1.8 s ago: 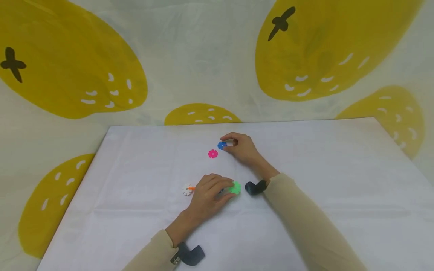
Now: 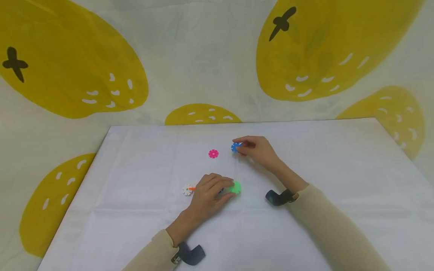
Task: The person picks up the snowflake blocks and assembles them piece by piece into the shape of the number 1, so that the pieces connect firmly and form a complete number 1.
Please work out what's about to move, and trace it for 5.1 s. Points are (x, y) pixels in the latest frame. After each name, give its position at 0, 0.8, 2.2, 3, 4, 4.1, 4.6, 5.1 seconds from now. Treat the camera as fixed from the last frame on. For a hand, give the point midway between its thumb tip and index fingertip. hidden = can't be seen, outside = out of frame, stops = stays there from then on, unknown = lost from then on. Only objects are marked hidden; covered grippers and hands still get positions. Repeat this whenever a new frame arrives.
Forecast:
blue snowflake block: (236, 148) (243, 164) (244, 181) (242, 184) (241, 185) stops
right hand: (240, 146) (247, 163) (250, 181) (249, 186) (248, 191) stops

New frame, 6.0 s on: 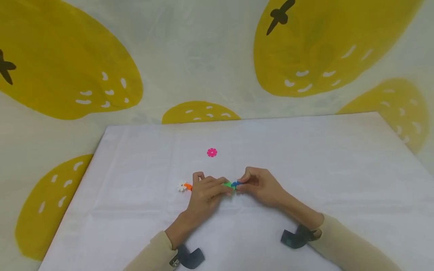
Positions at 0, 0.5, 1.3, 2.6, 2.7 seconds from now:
blue snowflake block: (235, 184) (236, 183) (233, 180) (227, 180) (227, 180)
multicolored snowflake block chain: (205, 186) (206, 187) (203, 185) (195, 184) (195, 184)
left hand: (235, 192) (236, 190) (233, 183) stops
right hand: (244, 188) (245, 188) (243, 184) (227, 154) (225, 152)

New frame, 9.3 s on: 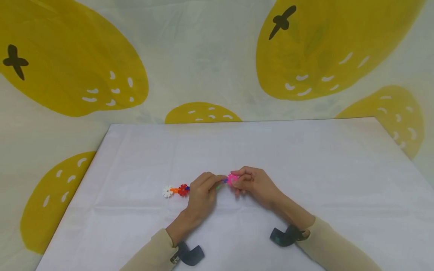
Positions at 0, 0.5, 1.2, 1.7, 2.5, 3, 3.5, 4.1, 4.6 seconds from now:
blue snowflake block: (225, 181) (225, 182) (225, 179) (233, 168) (234, 156) (232, 150) (232, 145) (231, 147) (229, 149)
pink snowflake block: (233, 180) (231, 182) (232, 178) (241, 166) (242, 153) (237, 144) (232, 138) (230, 139) (230, 140)
multicolored snowflake block chain: (191, 188) (189, 189) (192, 188) (201, 175) (205, 173) (214, 178) (227, 178) (231, 177) (232, 176)
left hand: (228, 181) (227, 182) (228, 180) (209, 166) (202, 174) (214, 178) (230, 175) (235, 173) (236, 173)
right hand: (237, 181) (235, 183) (237, 178) (246, 166) (246, 151) (243, 142) (240, 137) (235, 139) (234, 142)

